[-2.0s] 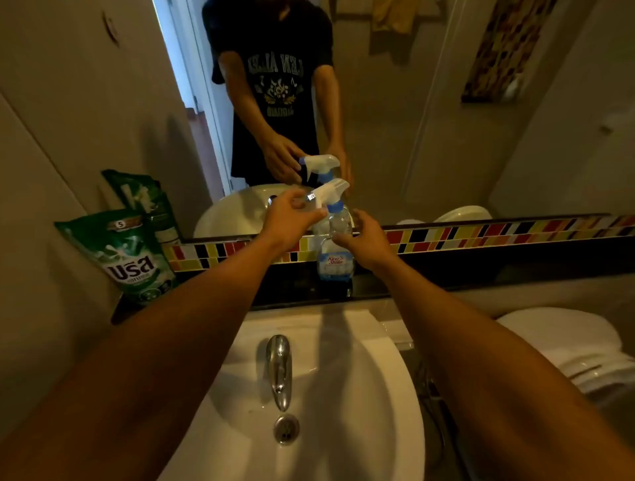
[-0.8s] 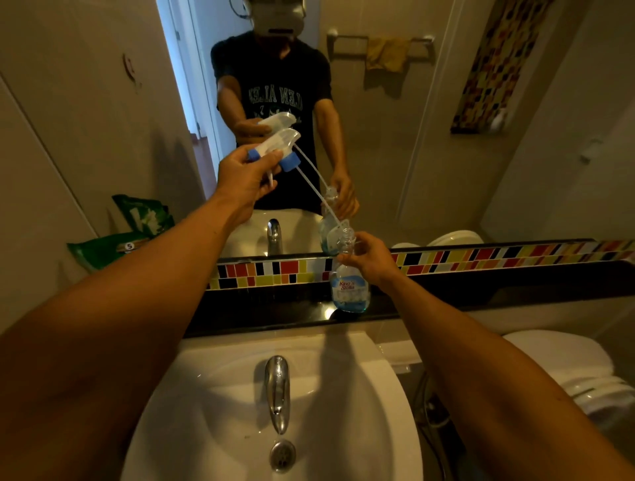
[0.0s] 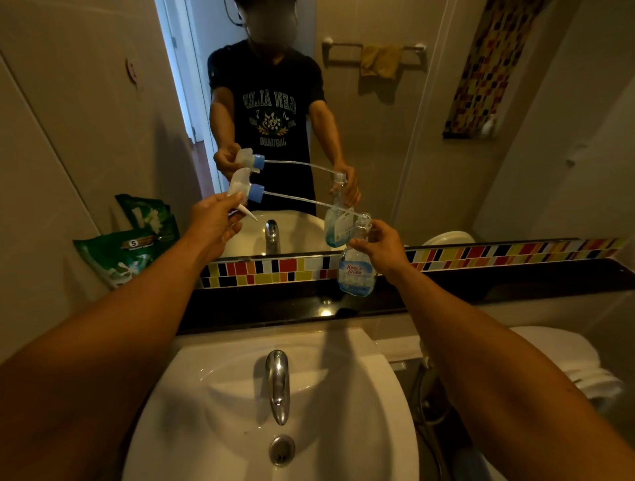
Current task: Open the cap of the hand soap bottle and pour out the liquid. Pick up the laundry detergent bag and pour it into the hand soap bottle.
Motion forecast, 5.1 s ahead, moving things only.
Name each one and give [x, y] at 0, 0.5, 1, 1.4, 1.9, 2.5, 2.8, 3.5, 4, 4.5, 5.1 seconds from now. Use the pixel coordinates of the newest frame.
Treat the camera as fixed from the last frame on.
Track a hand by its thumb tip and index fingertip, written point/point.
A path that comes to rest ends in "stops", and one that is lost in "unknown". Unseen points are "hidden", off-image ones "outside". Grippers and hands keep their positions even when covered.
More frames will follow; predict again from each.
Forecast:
clear plastic bottle with blue label: [357, 262] [348, 266] [335, 279] [307, 277] [299, 274] [305, 267] stops
white and blue spray nozzle with tube: [241, 186] [235, 222] [240, 268] [254, 287] [256, 293] [254, 295] [254, 295] [254, 295] [254, 295] hidden hidden
green laundry detergent pouch: [119, 256] [119, 256] [119, 256] [119, 256] [119, 256] [119, 256] [119, 256] [120, 269] [132, 264] [212, 247] [266, 264]
left hand: [240, 194]/[240, 195] [234, 233]/[233, 230] [236, 275]/[238, 274] [252, 297]/[249, 296] [251, 304]/[248, 302] [221, 299]/[210, 294] [148, 312]/[144, 297] [102, 286]/[101, 277] [118, 279]/[119, 274] [189, 242]/[195, 240] [240, 245]/[243, 230]
right hand: [353, 243]/[358, 228] [344, 247]/[350, 233] [333, 258]/[336, 246] [302, 258]/[305, 242] [295, 260]/[299, 241] [275, 285]/[276, 273] [220, 288]/[218, 265] [167, 270]/[161, 262] [180, 270]/[173, 274] [251, 252]/[243, 251] [291, 264]/[285, 256]

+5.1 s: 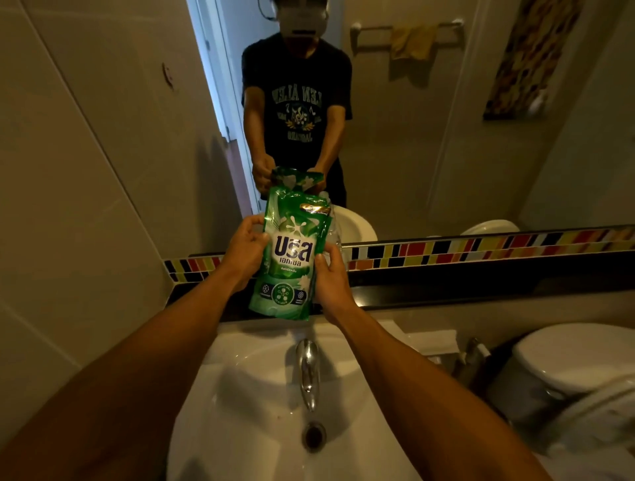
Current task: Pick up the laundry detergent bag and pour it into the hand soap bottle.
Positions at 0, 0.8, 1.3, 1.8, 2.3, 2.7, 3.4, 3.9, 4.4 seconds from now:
green laundry detergent pouch: [292, 253] [285, 250] [281, 247] [280, 244] [281, 243] [279, 242] [277, 241] stops
left hand: [268, 235]/[271, 221] [264, 228]/[267, 212] [261, 224]/[267, 205] [262, 219]/[269, 202] [262, 218]/[268, 200] [261, 216]/[267, 198] [261, 214]/[268, 196] stops
right hand: [318, 254]/[313, 246] [308, 254]/[312, 237] [303, 253]/[311, 234] [303, 253]/[311, 235] [304, 252]/[310, 235] [302, 251]/[310, 234] [298, 251]/[308, 234] stops

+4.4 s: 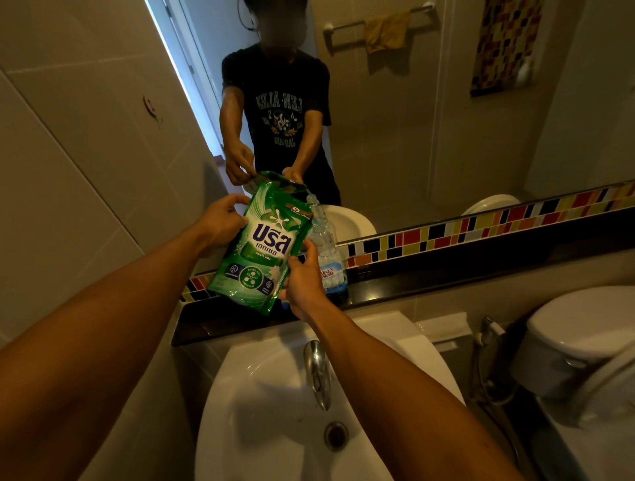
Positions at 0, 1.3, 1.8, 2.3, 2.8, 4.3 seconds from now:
green laundry detergent pouch: [265, 247] [262, 245] [263, 244] [264, 244] [267, 248] [206, 278]
left hand: [245, 222]/[251, 204] [243, 219]/[250, 201] [243, 218]/[250, 200] [244, 216]/[251, 199] [246, 223]/[252, 205] [180, 292]/[182, 287]
right hand: [286, 255]/[295, 238] [283, 255]/[292, 235] [283, 255]/[293, 234] [283, 253]/[293, 234] [289, 256]/[296, 238] [238, 273]/[233, 272]

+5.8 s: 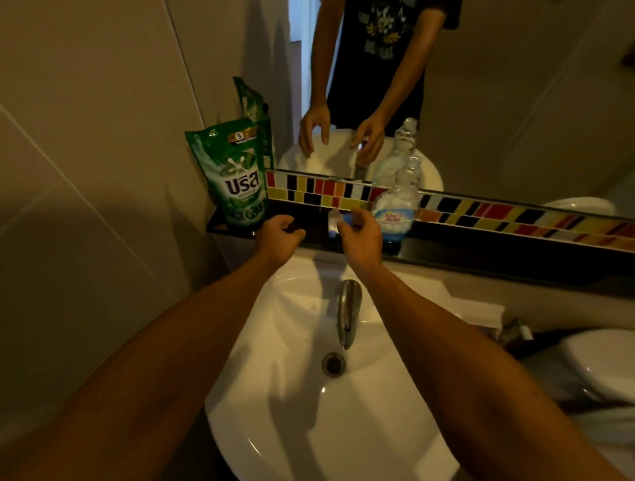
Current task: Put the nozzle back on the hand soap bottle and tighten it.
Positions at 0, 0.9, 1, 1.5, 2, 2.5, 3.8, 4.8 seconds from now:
clear plastic bottle with blue label: [396, 208] [392, 208] [392, 208] [402, 214] [432, 236] [437, 236] [404, 201] [398, 207]
white and blue spray nozzle with tube: [336, 221] [341, 215] [341, 215] [336, 201] [302, 123] [296, 67] [427, 83] [427, 85]
left hand: [303, 232]/[290, 220] [351, 220]/[335, 211] [352, 222]/[336, 213] [343, 214]/[334, 203] [310, 134]/[293, 121] [303, 79]/[284, 58] [415, 102]/[425, 58] [424, 118]/[422, 64]
right hand: [340, 223]/[348, 212] [390, 190]/[405, 173] [392, 190]/[405, 172] [403, 193]/[415, 174] [431, 203]/[445, 180] [428, 202]/[444, 176] [397, 157]/[417, 130] [397, 161]/[403, 143]

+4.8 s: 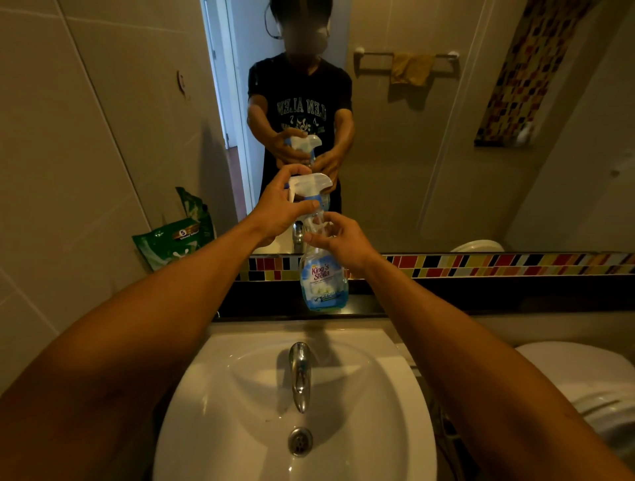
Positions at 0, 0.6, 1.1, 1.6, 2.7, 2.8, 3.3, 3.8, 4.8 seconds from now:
clear plastic bottle with blue label: [322, 270] [329, 272] [330, 271] [332, 273] stops
left hand: [318, 205]/[309, 172] [317, 205]/[311, 174] [320, 202]/[311, 174] [324, 202]/[314, 176] stops

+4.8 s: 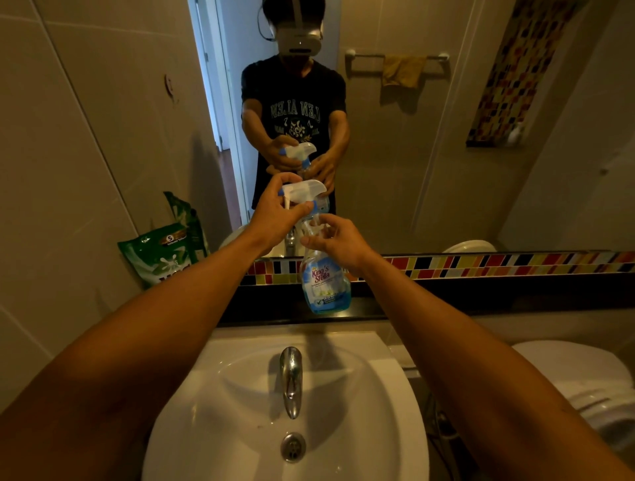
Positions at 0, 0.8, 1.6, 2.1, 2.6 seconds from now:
clear plastic bottle with blue label: [324, 274] [316, 280] [348, 273] [356, 275] [356, 274]
white and blue spray nozzle with tube: [306, 192] [304, 198] [346, 217] [358, 228] [358, 227]
left hand: [313, 204]/[300, 181] [312, 211]/[302, 185] [328, 284]/[333, 269] [348, 290]/[347, 272] [352, 290]/[348, 272]
right hand: [302, 240]/[309, 223] [304, 248]/[306, 232] [340, 253]/[343, 234] [352, 258]/[354, 243] [352, 258]/[357, 240]

